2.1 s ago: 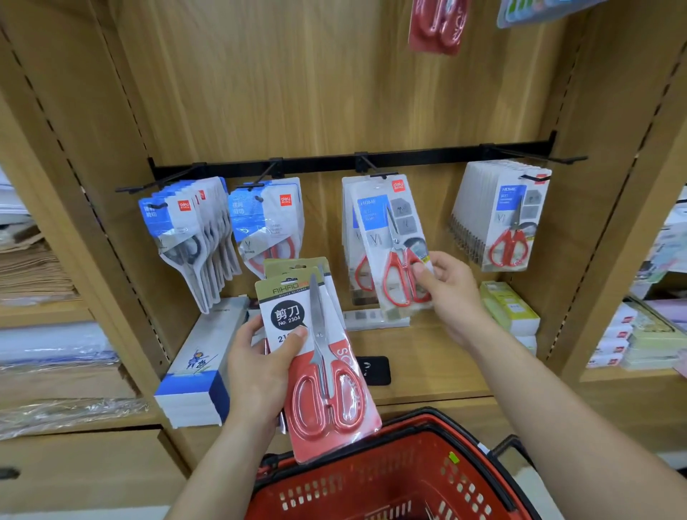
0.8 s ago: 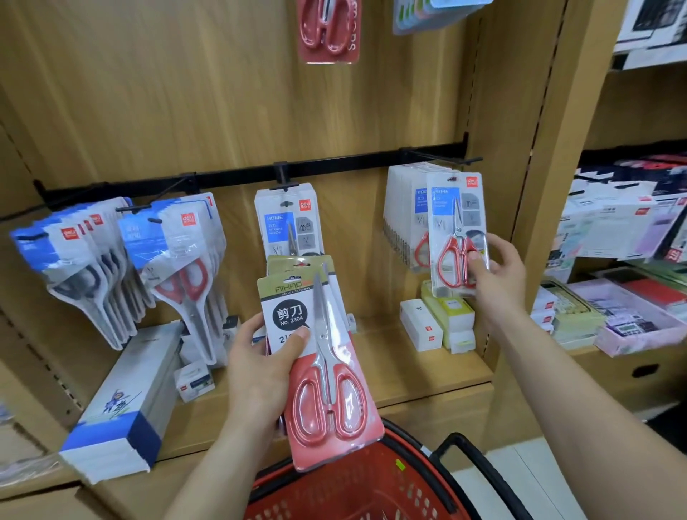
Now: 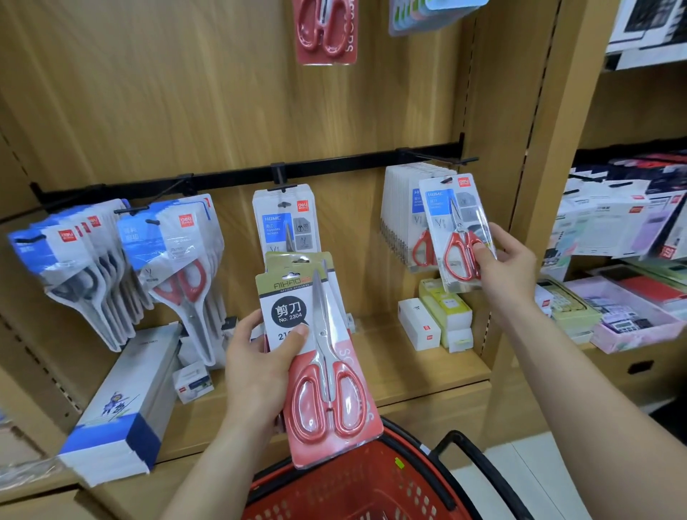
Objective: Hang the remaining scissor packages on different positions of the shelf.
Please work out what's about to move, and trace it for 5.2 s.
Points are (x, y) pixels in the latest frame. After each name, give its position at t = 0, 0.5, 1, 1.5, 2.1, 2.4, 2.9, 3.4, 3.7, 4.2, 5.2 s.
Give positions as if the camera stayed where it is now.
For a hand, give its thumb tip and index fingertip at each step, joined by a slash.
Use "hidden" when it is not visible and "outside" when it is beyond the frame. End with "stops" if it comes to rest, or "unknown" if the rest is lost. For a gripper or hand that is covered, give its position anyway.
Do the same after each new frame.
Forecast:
red scissors in white and blue pack: (458, 233) (413, 224) stops
red scissors in red and white pack: (319, 365) (321, 359) (284, 355) (181, 348) hidden outside outside outside hidden hidden hidden
black scissors in red and white pack: (301, 261) (301, 257) (251, 328) (203, 305) (160, 176) (123, 37) (120, 2) outside (123, 4) (200, 5) outside
red scissors in red and white pack: hidden hidden hidden (143, 279) (16, 134) outside outside outside outside outside outside
left hand: (307, 327)/(282, 307) (310, 323)/(285, 304) (282, 321)/(254, 299) (256, 315)/(216, 269) (205, 192)/(135, 146) (182, 84)/(98, 13) (167, 34)/outside (154, 26)/outside (176, 41)/outside (173, 25)/outside (142, 8)/outside
right hand: (476, 241)/(482, 225) (401, 280)/(403, 277) (307, 356)/(324, 336) (299, 338)/(314, 323) (348, 128)/(358, 80) outside outside outside (269, 12)/(275, 18) (224, 49)/(254, 64) outside

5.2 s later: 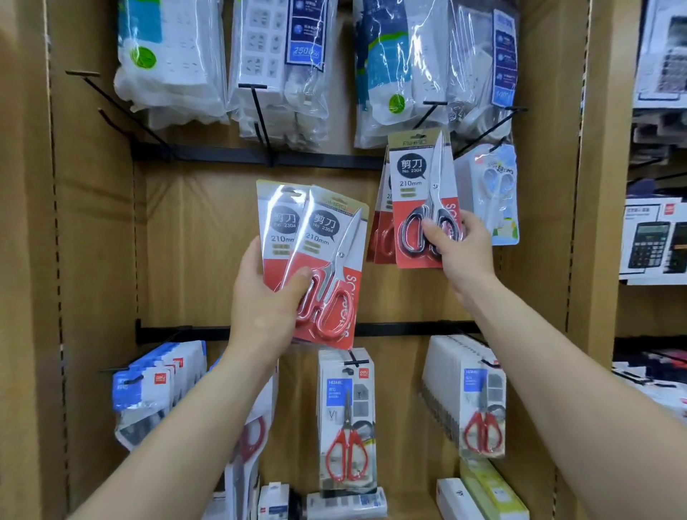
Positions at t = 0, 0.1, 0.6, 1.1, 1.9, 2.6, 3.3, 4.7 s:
black scissors in red and white pack: (425, 198) (428, 194) (423, 198) (387, 212) (387, 212) (387, 212) hidden hidden
red scissors in red and white pack: (327, 268) (326, 267) (318, 269) (321, 274) (404, 207) (425, 192) (388, 213) (388, 213)
black scissors in red and white pack: (279, 247) (277, 246) (271, 245) (275, 251) (292, 270) (295, 270) (318, 269) (416, 198)
left hand: (311, 261)/(294, 237) (310, 259)/(291, 236) (305, 260)/(283, 238) (313, 267)/(293, 245) (293, 272)/(269, 237) (299, 271)/(272, 239) (320, 276)/(296, 252) (325, 270)/(311, 246)
right hand: (423, 218)/(438, 210) (425, 217)/(441, 209) (425, 208)/(431, 210) (355, 268)/(357, 273) (419, 226)/(431, 215) (446, 198)/(455, 195) (337, 290)/(344, 275) (432, 199)/(431, 194)

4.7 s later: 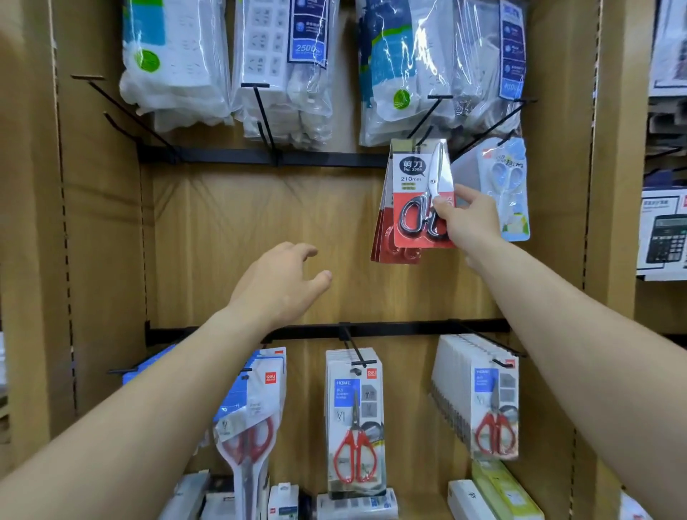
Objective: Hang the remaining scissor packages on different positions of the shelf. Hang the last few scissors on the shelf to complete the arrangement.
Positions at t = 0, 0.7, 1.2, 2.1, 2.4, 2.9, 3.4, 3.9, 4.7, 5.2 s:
black scissors in red and white pack: (422, 194) (412, 227) stops
left hand: (330, 269)/(316, 245) outside/(328, 493) outside outside outside outside outside outside outside outside
right hand: (439, 196)/(437, 190) (397, 514)/(403, 478) outside outside outside outside outside outside outside outside

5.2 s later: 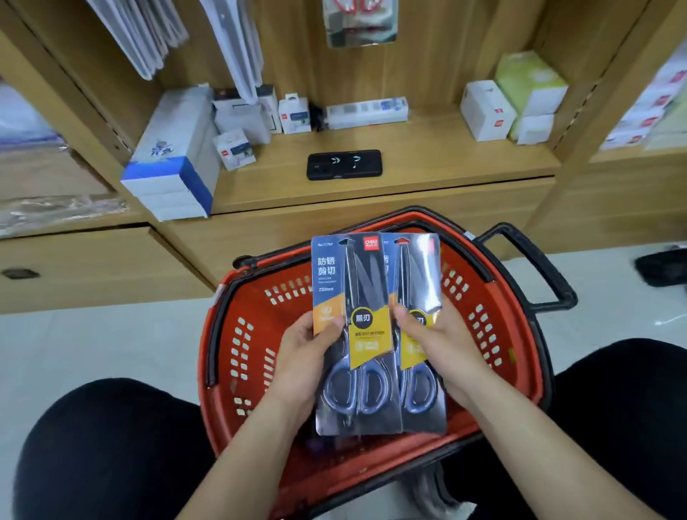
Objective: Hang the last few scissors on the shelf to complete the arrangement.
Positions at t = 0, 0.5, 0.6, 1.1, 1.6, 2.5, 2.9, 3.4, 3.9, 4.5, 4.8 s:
scissors in dark blue and yellow pack: (420, 332) (413, 293) (416, 262) outside hidden hidden hidden hidden hidden hidden hidden
scissors in dark blue and yellow pack: (354, 332) (388, 284) (384, 189) hidden hidden hidden hidden hidden hidden hidden hidden
left hand: (341, 321)/(347, 316) (375, 273)/(381, 264) (376, 258)/(380, 245) (339, 27)/(351, 73) unknown
right hand: (391, 304)/(403, 279) (399, 278)/(402, 257) (403, 253)/(407, 238) (410, 82)/(414, 76) unknown

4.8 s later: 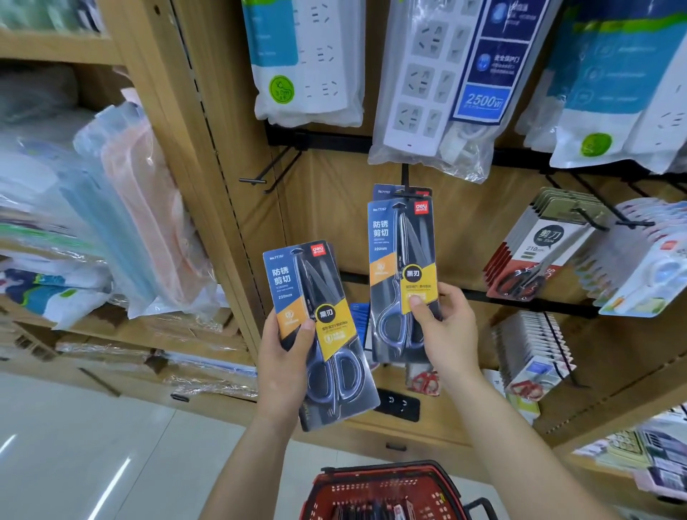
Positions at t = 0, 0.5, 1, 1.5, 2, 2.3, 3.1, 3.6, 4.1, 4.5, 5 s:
scissors in dark blue and yellow pack: (404, 281) (409, 203) (409, 203) (409, 203) hidden hidden hidden hidden hidden hidden hidden
scissors in dark blue and yellow pack: (320, 332) (335, 331) (397, 312) (409, 283) (404, 223) (404, 223) (404, 223) hidden hidden hidden hidden
scissors in dark blue and yellow pack: hidden hidden (323, 319) (321, 328) (335, 327) (369, 311) (407, 257) (398, 219) (398, 219) hidden hidden
left hand: (308, 318)/(302, 303) (323, 317)/(313, 300) (325, 323)/(298, 298) (318, 332)/(290, 305) (334, 334)/(309, 302) (358, 329)/(345, 303) (344, 323)/(335, 305) (366, 365)/(355, 344) (363, 512)/(358, 503) outside outside
right hand: (413, 296)/(423, 287) (379, 308)/(382, 302) (402, 350)/(412, 327) (415, 302)/(429, 291) (399, 297)/(403, 292) (372, 342)/(381, 321) (416, 284)/(418, 268) (411, 355)/(421, 348) outside outside outside

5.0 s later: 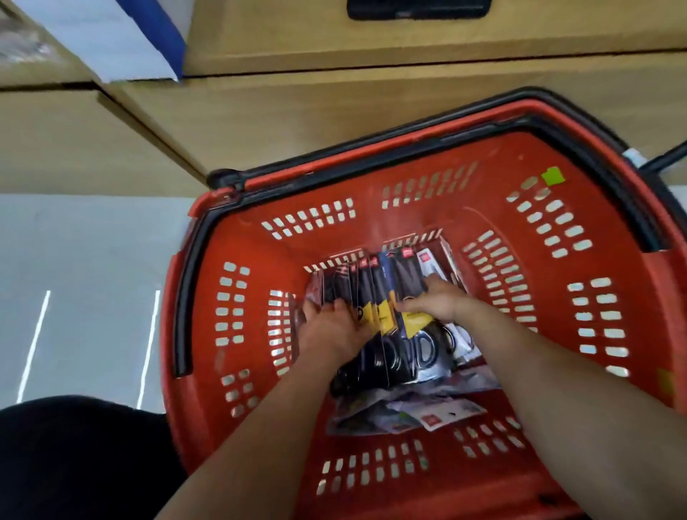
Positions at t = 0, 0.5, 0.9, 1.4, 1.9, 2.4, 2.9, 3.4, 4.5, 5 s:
stack of dark blue and yellow scissor packs: (389, 322) (391, 334) (395, 332) (417, 319) (423, 315) (424, 319) (501, 402) outside (416, 465) (372, 477)
left hand: (374, 325)/(342, 308) (362, 332)/(360, 308) (364, 327)/(349, 306) (396, 320)/(382, 300) (404, 315)/(397, 317) (417, 307)/(384, 305) (459, 316)/(419, 275) (441, 367)/(435, 302) (432, 346)/(362, 253) (427, 360)/(348, 249)
right hand: (392, 304)/(424, 281) (377, 316)/(425, 283) (374, 312)/(421, 283) (404, 310)/(444, 273) (400, 303)/(446, 270) (408, 299)/(418, 277) (455, 292)/(472, 258) (505, 328)/(453, 284) (482, 307)/(478, 290) (489, 329)/(491, 275)

